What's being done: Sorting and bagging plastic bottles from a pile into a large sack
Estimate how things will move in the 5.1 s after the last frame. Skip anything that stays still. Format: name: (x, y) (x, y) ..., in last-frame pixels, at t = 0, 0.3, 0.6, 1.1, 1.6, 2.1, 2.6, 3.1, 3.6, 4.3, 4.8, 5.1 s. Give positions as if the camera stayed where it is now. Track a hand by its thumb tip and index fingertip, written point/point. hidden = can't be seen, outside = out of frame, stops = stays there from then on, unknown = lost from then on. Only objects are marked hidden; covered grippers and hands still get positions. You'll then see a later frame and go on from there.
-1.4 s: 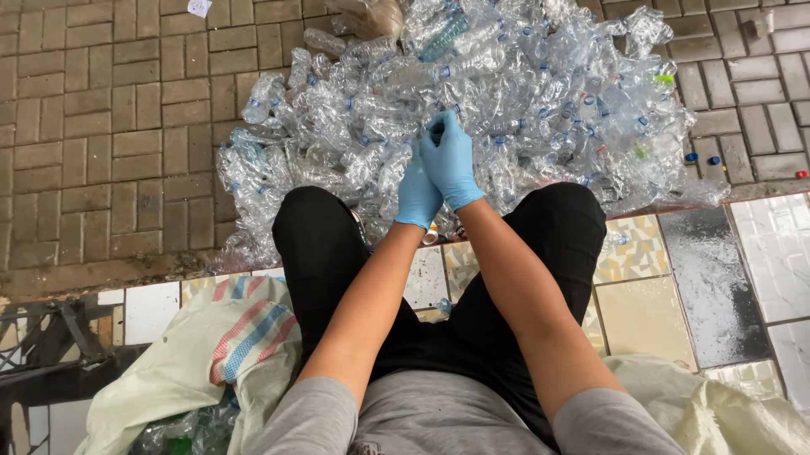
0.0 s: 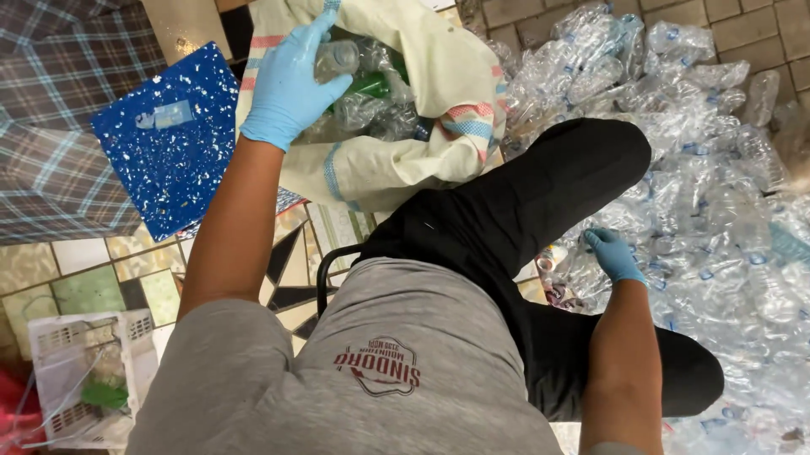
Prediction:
clear plastic bottle with blue neck ring: hidden hidden hidden hidden hidden (622, 220) (664, 232) (809, 255) (667, 334) (683, 305) (755, 347) (712, 352)
left hand: (346, 75)/(333, 7) (384, 64)/outside (533, 78)/(582, 0) (780, 241)/outside (766, 253)/outside (736, 217)/(761, 198) (700, 241)/(707, 211) (768, 288)/(783, 261) (659, 301)/(645, 356) (672, 322)/(682, 306) (758, 370)/(722, 364) (745, 341)/(726, 390)
right hand: (585, 231)/(584, 231) (590, 242)/(587, 243) (597, 252)/(604, 250) (601, 291)/(601, 288) (591, 275)/(579, 274) (601, 206)/(601, 236) (628, 235)/(626, 244) (737, 291)/(754, 289) (752, 348)/(736, 320) (717, 289)/(719, 298) outside (792, 351)/(794, 338)

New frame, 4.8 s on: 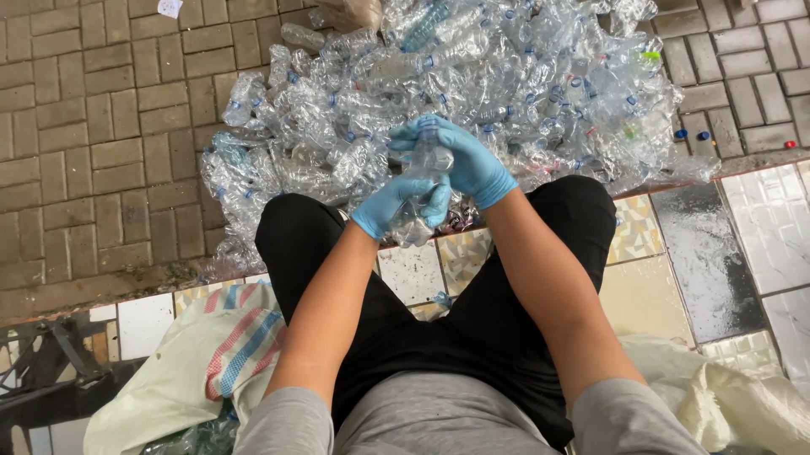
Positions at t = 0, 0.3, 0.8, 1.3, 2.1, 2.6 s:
clear plastic bottle with blue neck ring: (424, 177) (432, 204) (431, 170) (424, 188) (413, 195) (412, 185)
left hand: (442, 180)/(443, 198) (411, 195)/(466, 198) (454, 192)/(439, 172) (449, 206)/(447, 203) (436, 207)/(423, 196) (433, 196)/(429, 196)
right hand: (435, 135)/(411, 125) (436, 141)/(427, 135) (420, 130)/(426, 129) (444, 138)/(417, 135) (394, 142)/(403, 161) (387, 131)/(395, 144)

